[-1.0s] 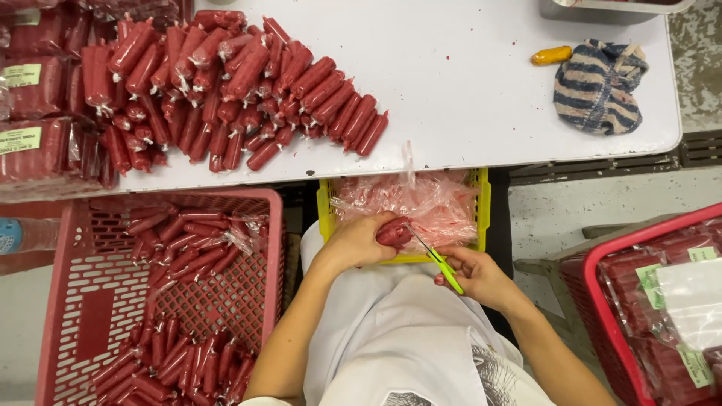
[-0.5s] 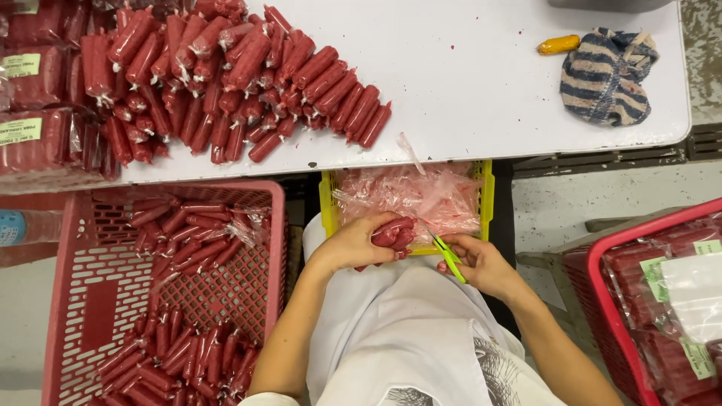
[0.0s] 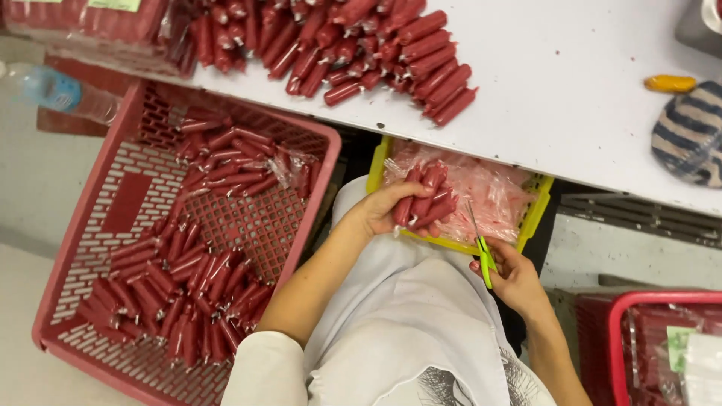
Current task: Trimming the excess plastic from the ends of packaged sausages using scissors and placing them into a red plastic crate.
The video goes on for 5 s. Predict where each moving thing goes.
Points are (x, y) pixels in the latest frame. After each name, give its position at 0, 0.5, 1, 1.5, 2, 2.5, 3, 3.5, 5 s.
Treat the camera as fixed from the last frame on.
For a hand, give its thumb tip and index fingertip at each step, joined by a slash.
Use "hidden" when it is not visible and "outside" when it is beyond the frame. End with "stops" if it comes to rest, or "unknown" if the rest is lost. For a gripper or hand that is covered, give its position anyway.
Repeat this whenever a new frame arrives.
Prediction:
green-handled scissors: (482, 248) (450, 238) (460, 250) (456, 245) (469, 242) (447, 224) (440, 221) (462, 224) (448, 220)
bunch of red wrapped sausages: (424, 197) (419, 184) (412, 173) (417, 175) (411, 172) (196, 233) hidden hidden hidden
left hand: (434, 195)/(440, 197) (418, 169)/(437, 169) (418, 160)/(418, 159) (423, 161)/(419, 162) (419, 156)/(414, 157) (217, 244)/(192, 227) (174, 303)/(147, 292) (234, 182)/(224, 162) (222, 194)/(215, 195)
right hand: (477, 269)/(483, 238) (448, 260)/(454, 226) (450, 268)/(453, 241) (443, 262)/(456, 233) (456, 257)/(469, 230) (445, 245)/(447, 231) (437, 238)/(433, 222) (459, 241)/(458, 219) (451, 237)/(450, 210)

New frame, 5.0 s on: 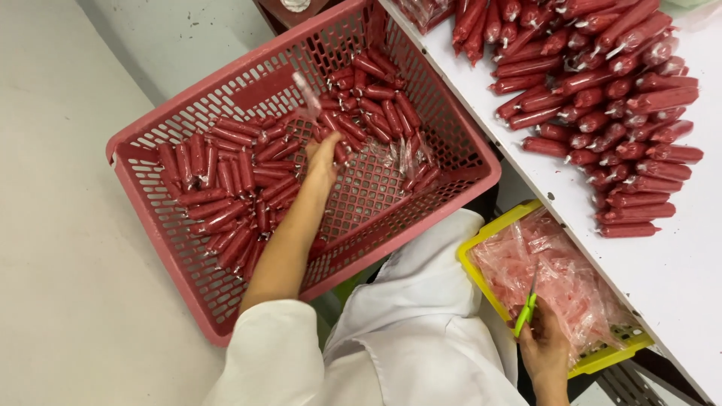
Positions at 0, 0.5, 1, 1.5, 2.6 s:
green-handled scissors: (528, 304) (534, 309) (563, 317) (489, 299) (543, 351)
bunch of red sausages with long plastic ends: (335, 132) (348, 114) (337, 127) (481, 180) (563, 294)
left hand: (347, 139)/(337, 135) (361, 109)/(348, 122) (348, 117)/(345, 116) (487, 165)/(484, 158) (567, 310)/(574, 287)
right hand: (522, 321)/(534, 297) (526, 330)/(539, 306) (543, 328)/(569, 311) (483, 321)/(500, 292) (529, 358)/(545, 337)

